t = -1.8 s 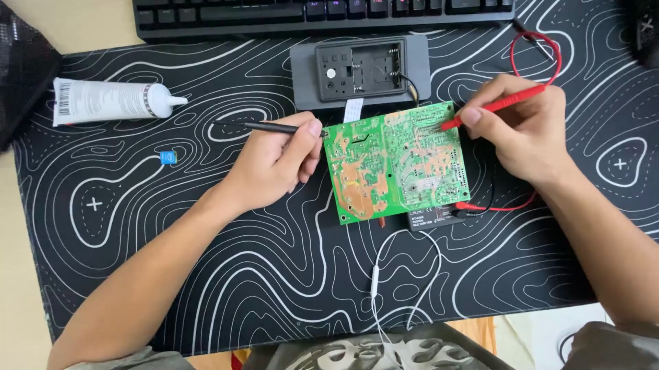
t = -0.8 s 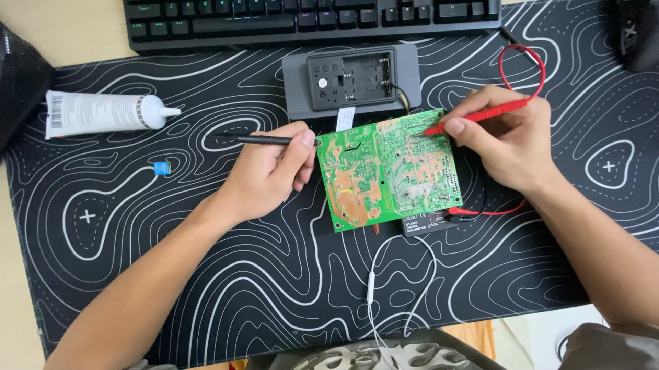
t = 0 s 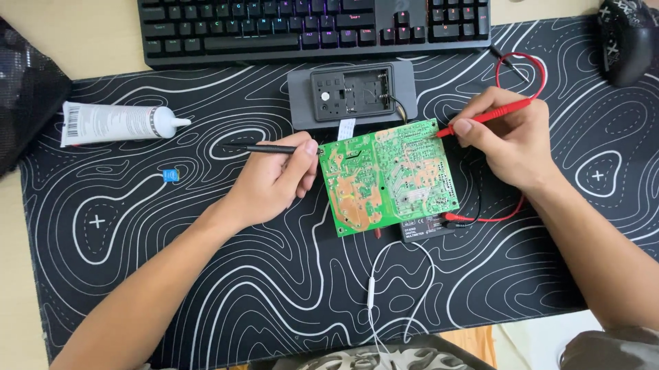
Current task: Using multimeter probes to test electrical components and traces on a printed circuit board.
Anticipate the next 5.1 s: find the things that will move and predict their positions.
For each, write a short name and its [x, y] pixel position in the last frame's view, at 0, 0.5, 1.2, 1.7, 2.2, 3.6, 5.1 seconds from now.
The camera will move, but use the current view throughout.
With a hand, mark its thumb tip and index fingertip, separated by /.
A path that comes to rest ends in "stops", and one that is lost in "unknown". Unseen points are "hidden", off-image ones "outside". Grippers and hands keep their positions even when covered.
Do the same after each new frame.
red multimeter probe: [484, 117] [470, 127] [475, 126] [480, 121] [476, 124] [483, 123] [475, 129]
right hand: [455, 120]/[458, 126] [441, 133]/[440, 131] [447, 132]/[446, 131] [454, 128]/[455, 129] [448, 131]/[448, 132] [455, 129]/[456, 136] [447, 139]/[448, 144]

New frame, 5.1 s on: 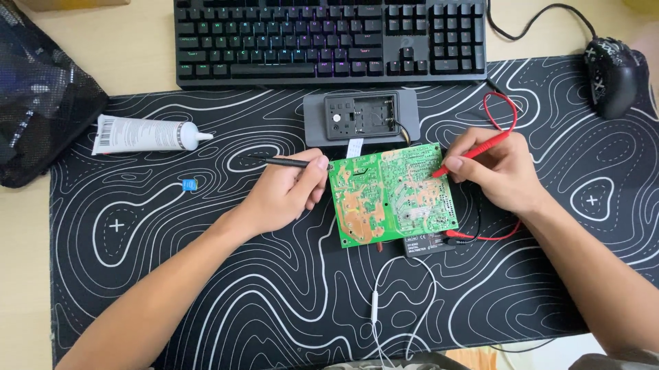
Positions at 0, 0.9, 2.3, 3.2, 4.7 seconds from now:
red multimeter probe: [472, 153] [470, 155] [467, 159] [467, 162] [473, 174]

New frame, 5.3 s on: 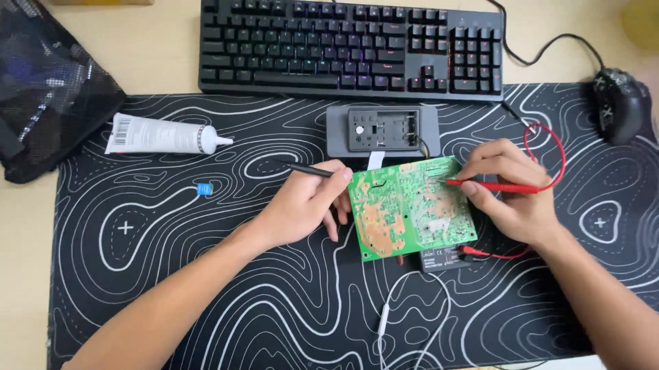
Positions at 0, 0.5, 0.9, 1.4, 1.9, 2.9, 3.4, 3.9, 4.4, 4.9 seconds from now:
red multimeter probe: [492, 186] [497, 182] [485, 186] [485, 181] [489, 179] [507, 189] [497, 189] [484, 195] [478, 199] [478, 200]
green printed circuit board: [412, 209] [408, 211] [409, 210] [409, 211] [410, 212] [407, 218] [403, 221] stops
right hand: [463, 182]/[462, 177] [467, 179]/[463, 177] [454, 188]/[453, 179] [456, 183]/[453, 175] [459, 180]/[454, 173] [476, 191]/[473, 192] [466, 195]/[460, 188] [456, 197]/[451, 185] stops

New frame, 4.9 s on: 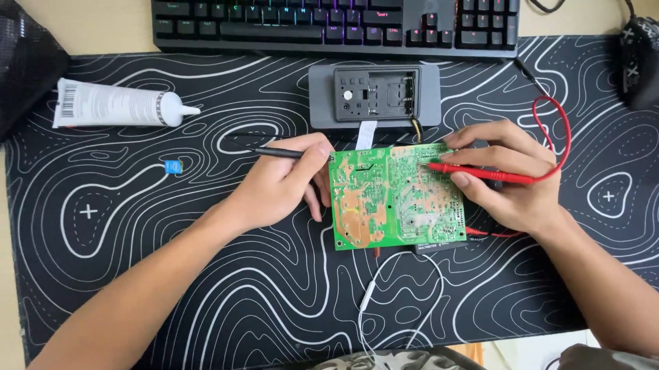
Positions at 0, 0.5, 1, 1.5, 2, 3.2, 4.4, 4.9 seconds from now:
red multimeter probe: [482, 174] [493, 168] [508, 164] [492, 168] [493, 169] [499, 166] [493, 169] [504, 167]
right hand: [452, 172]/[448, 159] [462, 165]/[463, 162] [475, 158]/[477, 160] [462, 164]/[460, 159] [463, 166]/[458, 160] [468, 162]/[464, 158] [464, 169]/[455, 162] [474, 167]/[466, 164]

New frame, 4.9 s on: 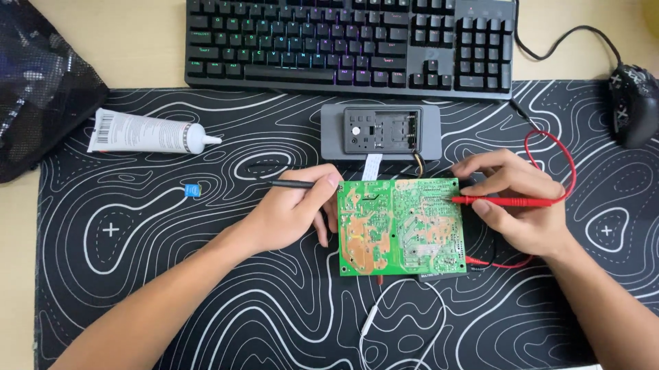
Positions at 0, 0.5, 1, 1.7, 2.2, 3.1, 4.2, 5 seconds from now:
red multimeter probe: [501, 201] [487, 204] [504, 205] [490, 211] [507, 207] [493, 213] [494, 206] [486, 210]
right hand: [473, 200]/[466, 196] [462, 207]/[451, 198] [475, 201]/[467, 201] [461, 209]/[452, 201] [477, 201]/[471, 198] [460, 204]/[458, 196] [459, 199]/[459, 191] [453, 210]/[449, 194]

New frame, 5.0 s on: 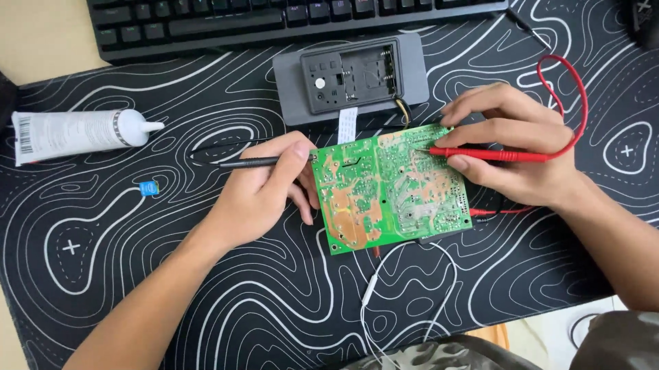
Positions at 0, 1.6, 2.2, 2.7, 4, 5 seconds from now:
red multimeter probe: [488, 154] [486, 159] [507, 154] [520, 156] [488, 158] [494, 142]
black multimeter probe: [262, 161] [280, 145] [280, 145] [280, 145] [270, 157] [268, 166]
left hand: [308, 147]/[320, 181] [544, 284]/[533, 282] unknown
right hand: [449, 160]/[442, 142] [451, 169]/[433, 158] [467, 161]/[450, 151] [473, 162]/[459, 153] [443, 162]/[442, 148] [452, 143]/[449, 136]

